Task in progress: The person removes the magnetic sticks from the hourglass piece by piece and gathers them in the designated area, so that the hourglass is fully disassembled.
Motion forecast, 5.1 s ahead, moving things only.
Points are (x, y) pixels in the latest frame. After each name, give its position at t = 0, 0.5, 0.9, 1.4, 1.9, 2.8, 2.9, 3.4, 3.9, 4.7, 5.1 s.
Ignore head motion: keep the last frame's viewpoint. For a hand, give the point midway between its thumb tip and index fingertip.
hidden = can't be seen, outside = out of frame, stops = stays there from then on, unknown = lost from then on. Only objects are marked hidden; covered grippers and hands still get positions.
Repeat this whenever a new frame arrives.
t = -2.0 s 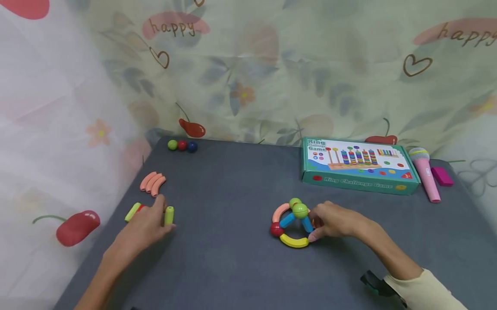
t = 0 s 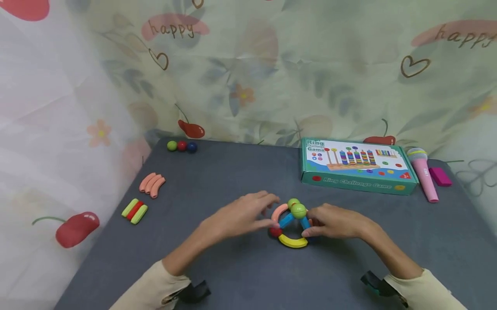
green ball: (299, 211) (298, 211) (301, 212) (301, 212) (293, 201) (209, 159) (207, 153) (203, 147) (200, 149) stops
left hand: (275, 212) (300, 213) (302, 214) (301, 219) (296, 206) (215, 159) (212, 154) (209, 146) (204, 149) (249, 169) (287, 223)

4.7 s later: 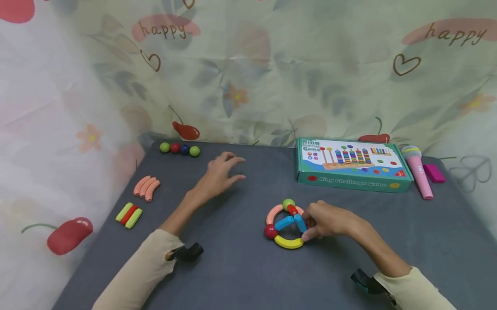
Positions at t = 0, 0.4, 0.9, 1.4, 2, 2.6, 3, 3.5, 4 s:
blue straight stick: (284, 223) (286, 222) (285, 222) (281, 218) (241, 199) (159, 199) (137, 224) stops
left hand: (245, 170) (283, 223) (282, 227) (279, 222) (240, 202) (160, 203) (139, 228) (139, 224) (218, 223)

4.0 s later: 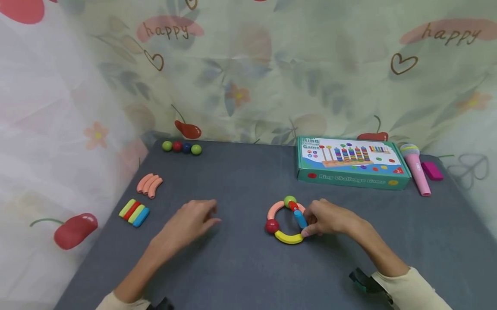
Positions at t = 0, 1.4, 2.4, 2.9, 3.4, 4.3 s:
blue straight stick: (301, 219) (301, 221) (230, 214) (162, 217) (145, 223) (146, 219)
left hand: (220, 218) (300, 230) (227, 223) (164, 229) (145, 229) (244, 217)

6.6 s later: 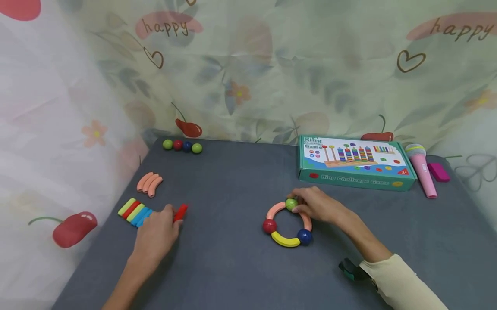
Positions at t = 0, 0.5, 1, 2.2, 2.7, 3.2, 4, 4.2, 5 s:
red straight stick: (180, 214) (149, 225) hidden (146, 226) stops
pink curved stick: (274, 209) (274, 209) (274, 209) (274, 212) (274, 211) (258, 207) (190, 185) (163, 182) (158, 187)
left hand: (183, 218) (151, 233) unknown
right hand: (288, 203) (288, 203) (286, 203) (277, 231) stops

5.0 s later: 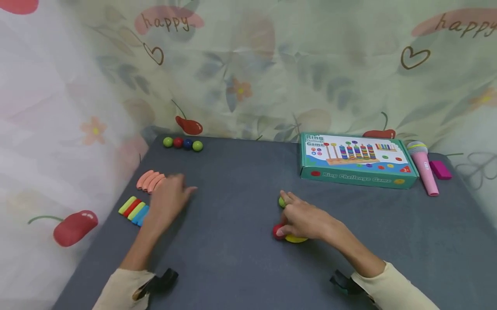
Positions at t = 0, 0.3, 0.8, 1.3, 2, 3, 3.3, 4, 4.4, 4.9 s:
red ball: (279, 231) (279, 231) (279, 231) (280, 229) (233, 181) (211, 147) stops
left hand: (196, 189) (274, 228) (283, 231) (283, 229) (237, 183) (215, 148) (214, 147) (235, 149) (292, 201) (288, 203)
right hand: (280, 229) (277, 222) (288, 224) (290, 236) (289, 237) (290, 236) (291, 237) (295, 212) (299, 205) (298, 208)

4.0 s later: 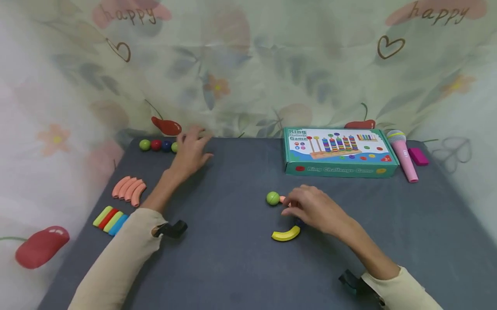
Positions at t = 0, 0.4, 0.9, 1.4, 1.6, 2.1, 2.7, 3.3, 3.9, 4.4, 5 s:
green ball: (273, 198) (273, 199) (273, 200) (255, 193) (238, 172) (199, 147) (196, 150) stops
pink curved stick: (283, 200) (286, 201) (285, 202) (284, 202) (283, 202) (284, 203) (284, 203) (283, 203) (279, 211) (273, 217) (272, 220)
dark blue ball: hidden (301, 222) (301, 222) (301, 222) (301, 222) (301, 222) (301, 222) (301, 222) (292, 218) (287, 215) (288, 217)
yellow curved stick: (287, 235) (287, 235) (287, 235) (287, 235) (287, 235) (287, 235) (287, 235) (287, 235) (294, 239) (302, 236) (306, 236)
left hand: (216, 148) (277, 199) (274, 201) (258, 190) (241, 171) (203, 146) (199, 149) (196, 147) (278, 207) (269, 221) (267, 224)

